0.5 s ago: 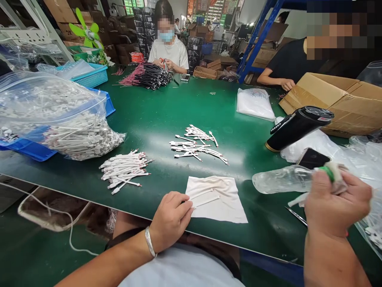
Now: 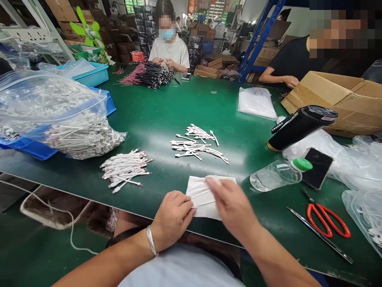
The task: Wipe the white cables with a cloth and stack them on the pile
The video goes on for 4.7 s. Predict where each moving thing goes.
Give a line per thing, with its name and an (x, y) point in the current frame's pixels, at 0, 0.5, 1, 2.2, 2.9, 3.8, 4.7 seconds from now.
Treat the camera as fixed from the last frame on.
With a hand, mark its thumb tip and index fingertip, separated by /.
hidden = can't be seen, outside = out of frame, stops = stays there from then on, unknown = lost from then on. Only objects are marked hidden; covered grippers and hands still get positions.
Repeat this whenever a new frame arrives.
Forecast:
small crumpled white wiping cloth: (266, 185) (212, 189) (240, 203) (238, 204) (246, 206) stops
small bunch of white cables: (201, 199) (200, 200) (204, 199) (134, 177) hidden hidden hidden
larger bunch of white cables: (189, 147) (189, 147) (189, 147) (189, 147) (192, 146) (185, 145) (181, 188)
left hand: (193, 207)/(195, 208) (194, 207)/(193, 211) (195, 208)/(194, 207) (155, 200)/(159, 195) (184, 157)/(191, 140) (185, 149)/(186, 149) (185, 197)/(189, 192)
right hand: (220, 192)/(209, 182) (216, 198)/(203, 189) (241, 199)/(232, 190) (236, 190)/(231, 184) (244, 216)/(242, 205) (248, 217)/(245, 209) (180, 191)/(178, 168)

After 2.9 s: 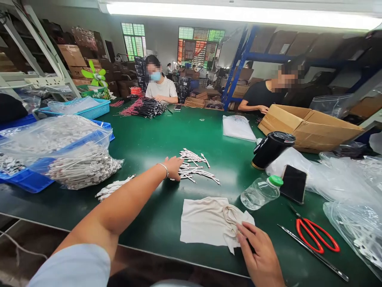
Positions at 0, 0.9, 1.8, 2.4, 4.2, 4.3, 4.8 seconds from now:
larger bunch of white cables: (186, 170) (180, 171) (172, 223) (167, 227) (171, 233) (172, 253) outside
left hand: (178, 181)/(184, 164) (180, 174)/(180, 173) (181, 221)/(184, 216) (177, 217)/(182, 210) (180, 219)/(184, 216) (187, 234)/(192, 231) (191, 264)/(195, 257)
right hand: (240, 239)/(236, 227) (242, 239)/(239, 230) (176, 215)/(173, 192) (188, 201)/(183, 192) outside (196, 269)/(190, 254) outside

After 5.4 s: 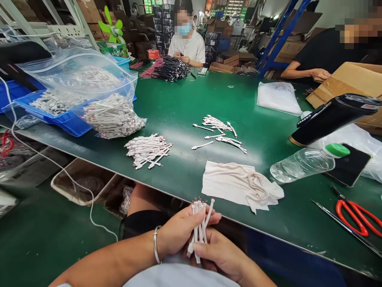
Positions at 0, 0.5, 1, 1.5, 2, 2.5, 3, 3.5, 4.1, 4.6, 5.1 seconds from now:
larger bunch of white cables: (199, 230) (197, 228) (197, 227) (196, 227) (199, 199) (197, 169) (196, 166) (191, 171) (188, 167) stops
left hand: (207, 210)/(211, 212) (204, 215)/(208, 216) (202, 210)/(207, 215) (204, 212)/(206, 213) (205, 181)/(206, 183) (196, 156)/(198, 155) (196, 153)/(199, 151) (190, 157)/(194, 154) (189, 152)/(188, 152) stops
right hand: (194, 246)/(185, 251) (200, 237)/(183, 244) (201, 226)/(188, 236) (201, 228)/(189, 241) (214, 209)/(209, 214) (216, 180)/(217, 191) (234, 181)/(234, 191) (202, 174)/(201, 183) (205, 175)/(212, 185) (248, 186)/(261, 204) (205, 173)/(204, 180)

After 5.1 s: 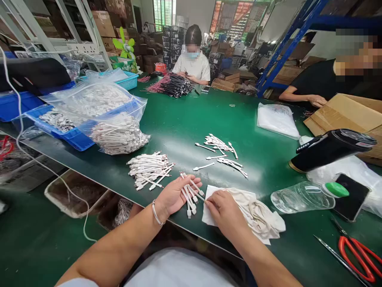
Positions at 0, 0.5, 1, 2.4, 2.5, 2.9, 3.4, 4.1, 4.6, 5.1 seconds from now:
left hand: (190, 177)/(194, 178) (194, 183)/(194, 178) (188, 179)/(194, 178) (187, 178)/(194, 178) (188, 178)/(194, 177) (187, 178)/(193, 177) (187, 178)/(193, 178) (187, 178)/(193, 177) (195, 180)/(197, 181) (206, 191)/(202, 178)
right hand: (207, 200)/(206, 207) (202, 196)/(204, 203) (202, 200)/(202, 194) (201, 201)/(202, 193) (200, 202)/(202, 193) (201, 201)/(203, 190) (200, 204)/(201, 192) (202, 203)/(203, 191) (218, 208)/(215, 195) (225, 194)/(222, 181)

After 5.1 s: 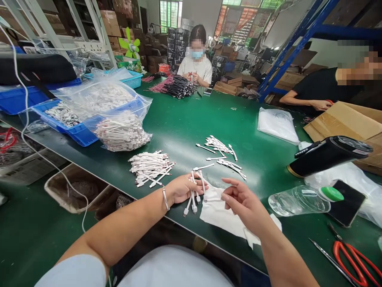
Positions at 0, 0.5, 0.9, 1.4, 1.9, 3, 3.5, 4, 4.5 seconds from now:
larger bunch of white cables: (194, 192) (196, 190) (194, 191) (194, 190) (195, 190) (194, 192) (194, 186) (196, 231) (192, 233)
left hand: (205, 190)/(202, 177) (197, 187)/(201, 173) (198, 188)/(199, 172) (199, 183)/(199, 172) (199, 176)/(200, 172) (200, 176)/(200, 171) (201, 173)/(202, 168) unknown
right hand: (224, 193)/(221, 181) (223, 209)/(222, 205) (202, 193)/(208, 199) (208, 198)/(211, 203) (200, 206)/(197, 199) (198, 206)/(196, 204) (199, 217)/(192, 223) (207, 250)/(185, 238) (199, 256)/(181, 232)

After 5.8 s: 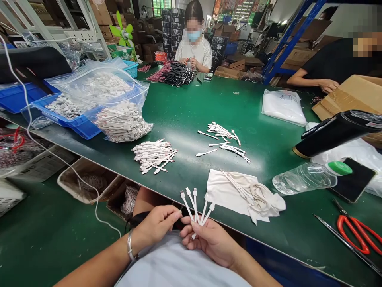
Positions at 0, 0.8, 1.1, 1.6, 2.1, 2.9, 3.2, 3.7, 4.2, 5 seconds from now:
larger bunch of white cables: (196, 211) (197, 210) (196, 210) (193, 211) (207, 213) (204, 216) (205, 217) (204, 217) (205, 217) (204, 226)
left hand: (184, 212)/(178, 225) (186, 213)/(181, 231) (186, 213)/(182, 229) (193, 229)/(210, 222) (183, 204)/(184, 212) (190, 199)/(184, 214) (197, 204)/(189, 212) (190, 193)/(188, 212) (177, 189)/(186, 214) (188, 208)/(186, 215)
right hand: (193, 222)/(183, 221) (192, 222)/(184, 224) (191, 220)/(184, 223) (189, 228)/(193, 249) (203, 225)/(202, 241) (201, 231)/(198, 247) (202, 231)/(199, 247) (202, 230)/(199, 247) (203, 230)/(200, 246) (201, 240)/(196, 255)

